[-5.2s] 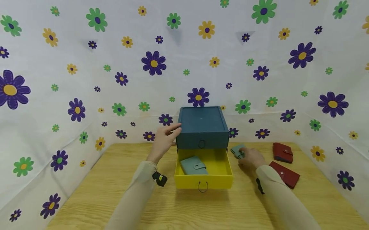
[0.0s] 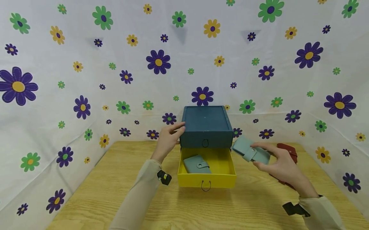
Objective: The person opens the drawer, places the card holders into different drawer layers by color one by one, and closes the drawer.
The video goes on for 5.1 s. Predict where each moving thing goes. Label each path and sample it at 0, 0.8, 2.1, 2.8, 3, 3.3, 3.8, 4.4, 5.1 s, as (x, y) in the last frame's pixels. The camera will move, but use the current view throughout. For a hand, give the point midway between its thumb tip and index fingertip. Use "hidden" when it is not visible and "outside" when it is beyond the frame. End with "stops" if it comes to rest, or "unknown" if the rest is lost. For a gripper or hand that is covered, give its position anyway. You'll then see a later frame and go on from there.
light teal card holder: (250, 152) (229, 161) (216, 158) (217, 159) (215, 159) (215, 159) (215, 164) (218, 162) (218, 162)
right hand: (242, 152) (221, 160) (209, 157) (208, 156) (207, 155) (205, 156) (208, 152) (208, 155) (200, 171)

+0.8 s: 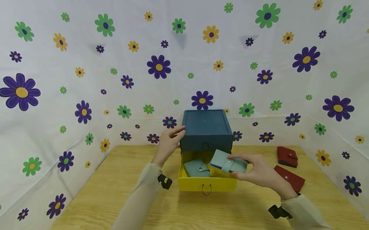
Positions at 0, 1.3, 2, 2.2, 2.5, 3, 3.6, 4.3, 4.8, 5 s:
light teal card holder: (228, 163) (215, 161) (217, 161) (215, 161) (214, 162) (215, 166) (218, 165) stops
right hand: (222, 163) (210, 160) (208, 159) (207, 158) (205, 159) (208, 155) (208, 158) (200, 174) (198, 185) (198, 189)

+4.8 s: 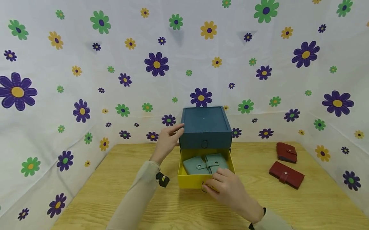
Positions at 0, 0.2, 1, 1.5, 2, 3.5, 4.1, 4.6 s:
yellow drawer with ring handle: (206, 175) (206, 175) (207, 175) (207, 174) (206, 170) (206, 161) (206, 157) (205, 156)
right hand: (198, 183) (197, 187) (199, 188) (199, 186) (198, 180) (197, 166) (197, 162) (196, 161)

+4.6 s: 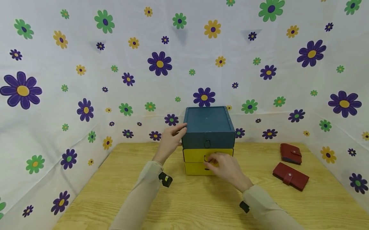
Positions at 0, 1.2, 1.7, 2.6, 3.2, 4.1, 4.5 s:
right hand: (199, 161) (206, 159) (207, 165) (202, 169) (200, 170) (202, 176) (203, 175)

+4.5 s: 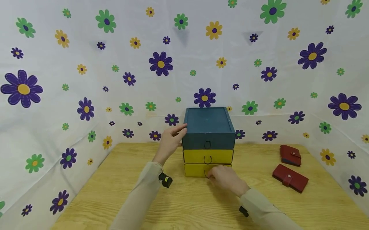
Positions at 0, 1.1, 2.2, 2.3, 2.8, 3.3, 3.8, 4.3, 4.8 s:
yellow drawer with ring handle: (208, 171) (208, 177) (209, 182) stops
right hand: (203, 176) (203, 190) (204, 203) (204, 203) (204, 205) (203, 203) (206, 186) (221, 170) (235, 170)

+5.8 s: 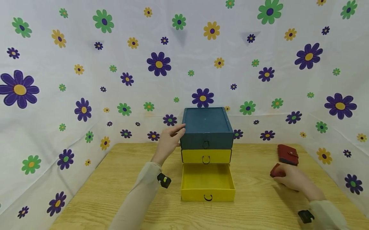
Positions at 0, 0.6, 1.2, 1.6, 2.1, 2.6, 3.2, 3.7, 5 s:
long red card holder: (280, 172) (285, 176) (285, 176) (283, 175) (281, 175) (273, 172) (259, 167) (250, 174) (221, 175)
right hand: (263, 172) (272, 174) (274, 177) (273, 176) (270, 172) (263, 171) (250, 165) (242, 171) (215, 173)

